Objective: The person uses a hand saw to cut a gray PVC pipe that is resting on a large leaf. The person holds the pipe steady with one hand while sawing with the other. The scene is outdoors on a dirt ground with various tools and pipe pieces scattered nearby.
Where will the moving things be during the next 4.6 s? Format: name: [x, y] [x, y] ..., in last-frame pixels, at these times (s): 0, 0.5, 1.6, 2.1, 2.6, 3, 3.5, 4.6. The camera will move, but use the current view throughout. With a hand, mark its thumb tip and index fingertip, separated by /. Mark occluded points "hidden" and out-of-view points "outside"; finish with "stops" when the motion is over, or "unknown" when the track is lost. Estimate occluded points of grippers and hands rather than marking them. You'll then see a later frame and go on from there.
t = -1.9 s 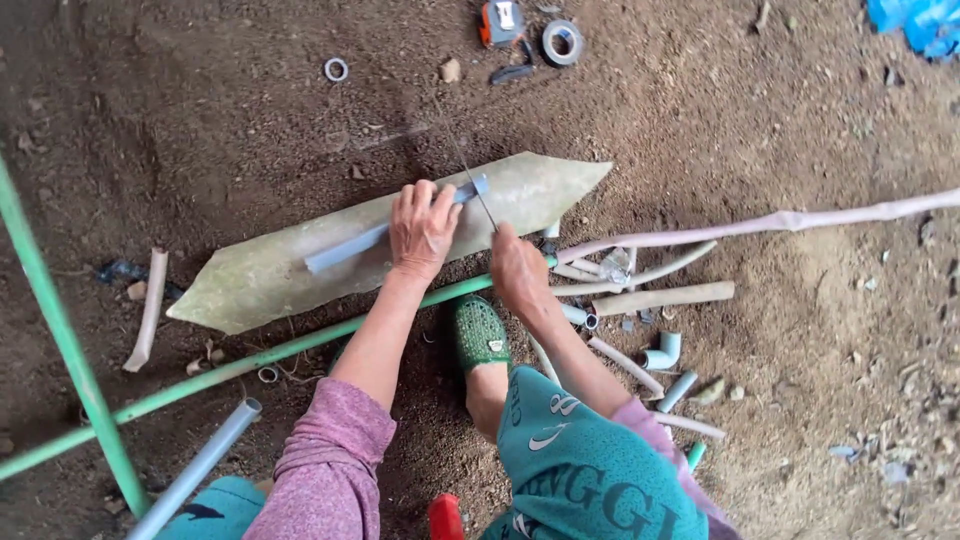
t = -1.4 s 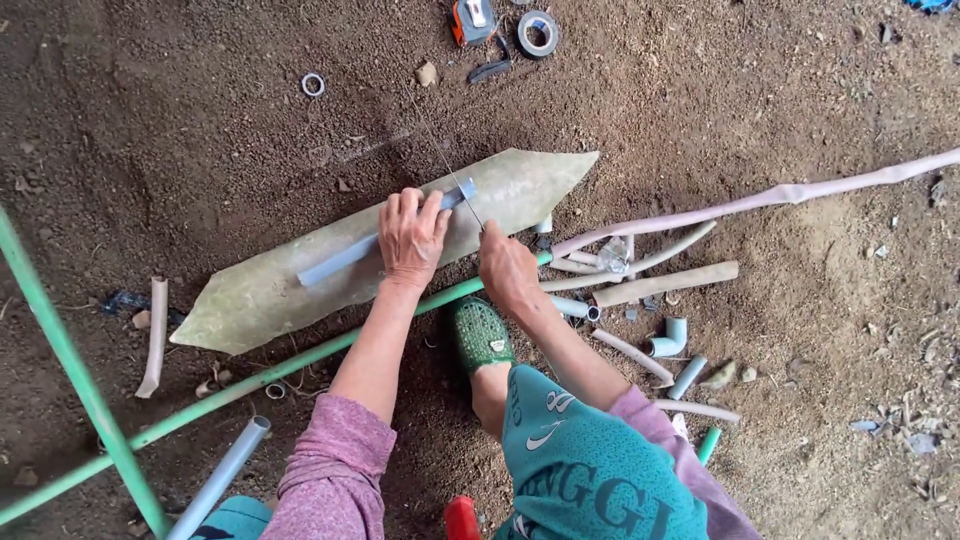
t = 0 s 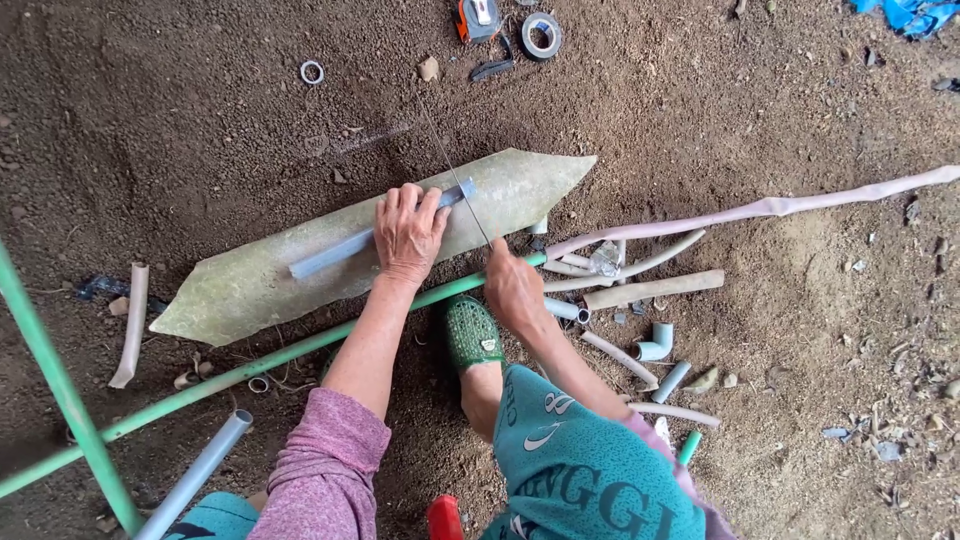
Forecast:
hand saw: [470, 207] [474, 217] [464, 193] [458, 186] [459, 186] [463, 191] [462, 190] [468, 207]

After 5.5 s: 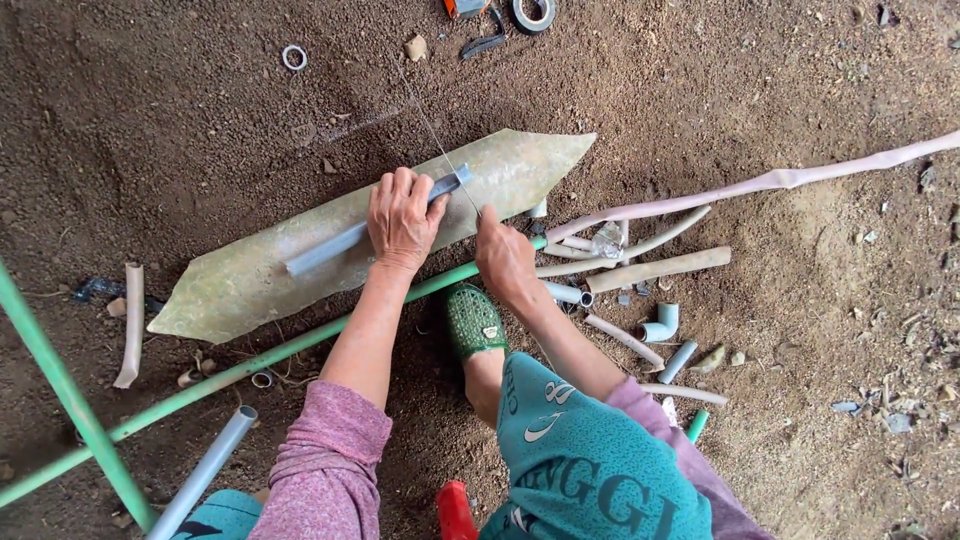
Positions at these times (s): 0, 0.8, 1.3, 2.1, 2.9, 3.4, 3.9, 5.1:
hand saw: [456, 175] [472, 202] [475, 208] [468, 194] [459, 173] [464, 175] [468, 178] [474, 189]
right hand: [488, 227]/[481, 233] [503, 255]/[494, 255] [504, 257]/[497, 260] [491, 240]/[492, 246] [482, 229]/[484, 236] [486, 227]/[486, 233] [486, 231]/[492, 236] [495, 242]/[492, 249]

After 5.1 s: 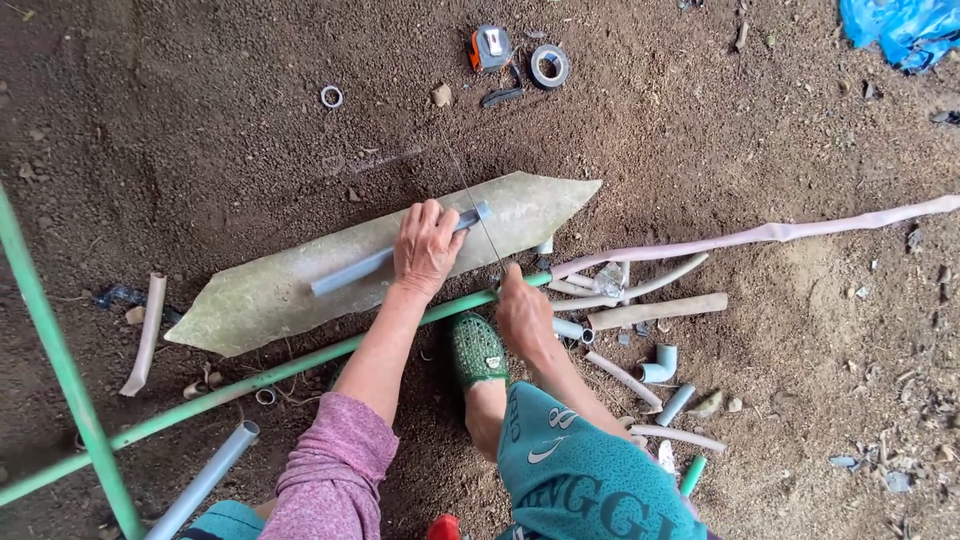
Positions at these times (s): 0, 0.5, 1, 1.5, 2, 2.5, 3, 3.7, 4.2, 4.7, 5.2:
hand saw: [486, 231] [490, 231] [485, 214] [492, 198] [480, 198] [481, 206] [499, 228] [500, 230] [505, 236] [504, 235] [503, 223]
notched gray PVC pipe: [401, 252] [407, 253] [399, 249] [405, 245] [400, 247] [405, 244] [413, 246] stops
left hand: [463, 230]/[448, 228] [465, 227]/[449, 224] [463, 228]/[448, 225] [466, 225]/[451, 225] [468, 221]/[451, 219] [466, 218]/[451, 222] [475, 224]/[461, 224] stops
right hand: [505, 280]/[502, 287] [511, 285]/[506, 290] [505, 264]/[503, 268] [504, 242]/[505, 251] [491, 241]/[496, 252] [497, 253]/[499, 258] [512, 274]/[509, 277] [517, 285]/[516, 285] [513, 288]/[518, 288] [507, 289]/[518, 285] [501, 281]/[514, 275]

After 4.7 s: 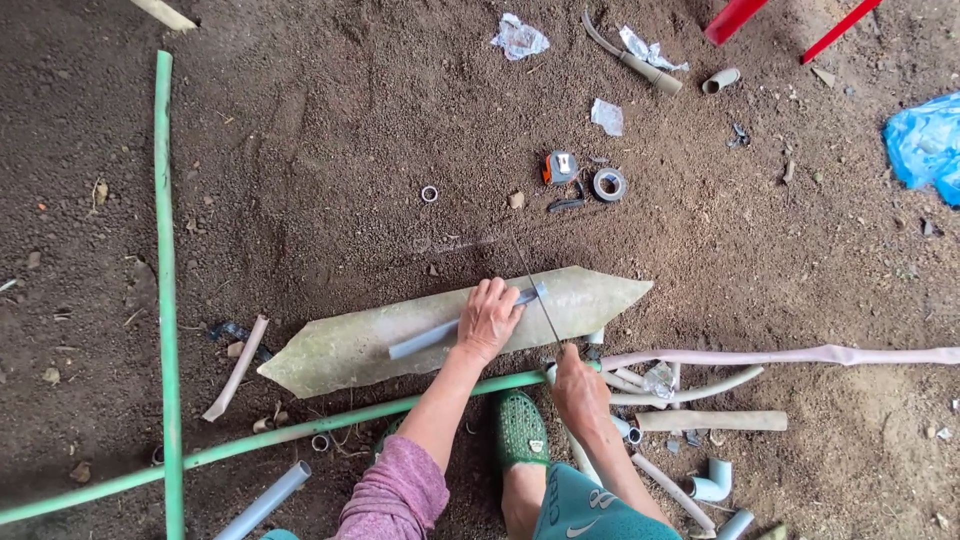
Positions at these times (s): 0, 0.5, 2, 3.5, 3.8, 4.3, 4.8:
hand saw: [547, 318] [546, 307] [530, 294] [525, 287] [536, 317] [541, 310] [537, 297]
right hand: [549, 367]/[559, 365] [544, 360]/[556, 355] [550, 339]/[544, 342] [543, 335]/[542, 340] [549, 361]/[546, 363] [552, 362]/[548, 363] [552, 346]/[551, 342]

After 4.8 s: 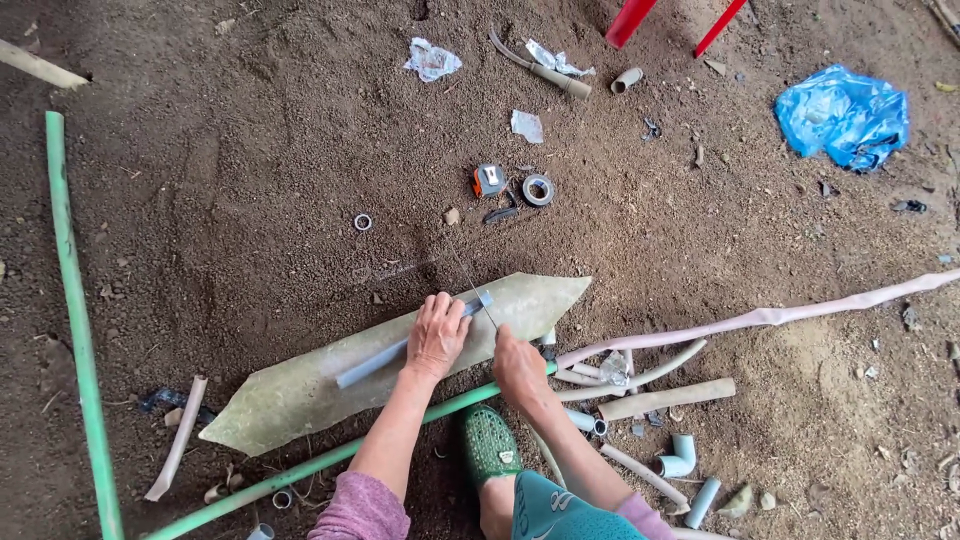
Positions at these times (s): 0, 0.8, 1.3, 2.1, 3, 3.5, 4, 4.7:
hand saw: [482, 301] [484, 301] [485, 304] [493, 318] [494, 322] [489, 315] [484, 313] [487, 329]
right hand: [505, 347]/[503, 343] [506, 348]/[503, 353] [505, 349]/[502, 351] [510, 364]/[511, 368] [512, 366]/[510, 371] [510, 360]/[506, 364] [504, 351]/[499, 357] [510, 367]/[507, 371]

